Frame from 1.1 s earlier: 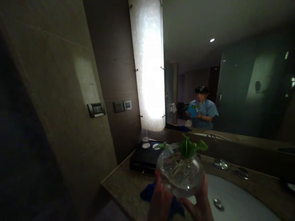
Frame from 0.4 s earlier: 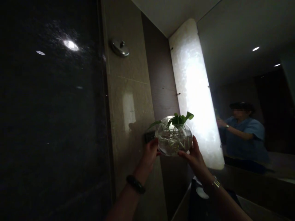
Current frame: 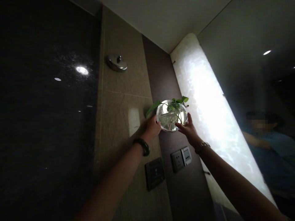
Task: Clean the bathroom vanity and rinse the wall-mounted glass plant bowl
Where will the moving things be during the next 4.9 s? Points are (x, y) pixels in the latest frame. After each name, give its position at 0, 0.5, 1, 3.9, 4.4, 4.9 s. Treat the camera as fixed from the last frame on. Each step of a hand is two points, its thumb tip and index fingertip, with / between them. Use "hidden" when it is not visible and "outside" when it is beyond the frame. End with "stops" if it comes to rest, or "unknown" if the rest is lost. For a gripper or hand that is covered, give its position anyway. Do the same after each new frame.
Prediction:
left hand: (161, 122)/(162, 118) (166, 121)/(163, 113) (167, 124)/(165, 113) unknown
right hand: (176, 123)/(189, 114) (178, 114)/(184, 107) (177, 113)/(184, 106) outside outside outside

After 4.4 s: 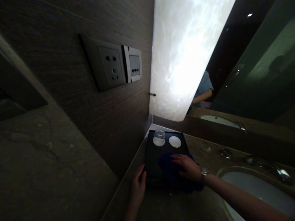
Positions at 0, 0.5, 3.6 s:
blue cleaning cloth: (177, 171) (181, 173) outside
left hand: (145, 171)/(145, 165) (148, 159)/(143, 153) outside/(204, 212)
right hand: (179, 173)/(169, 161) (177, 173)/(170, 166) outside

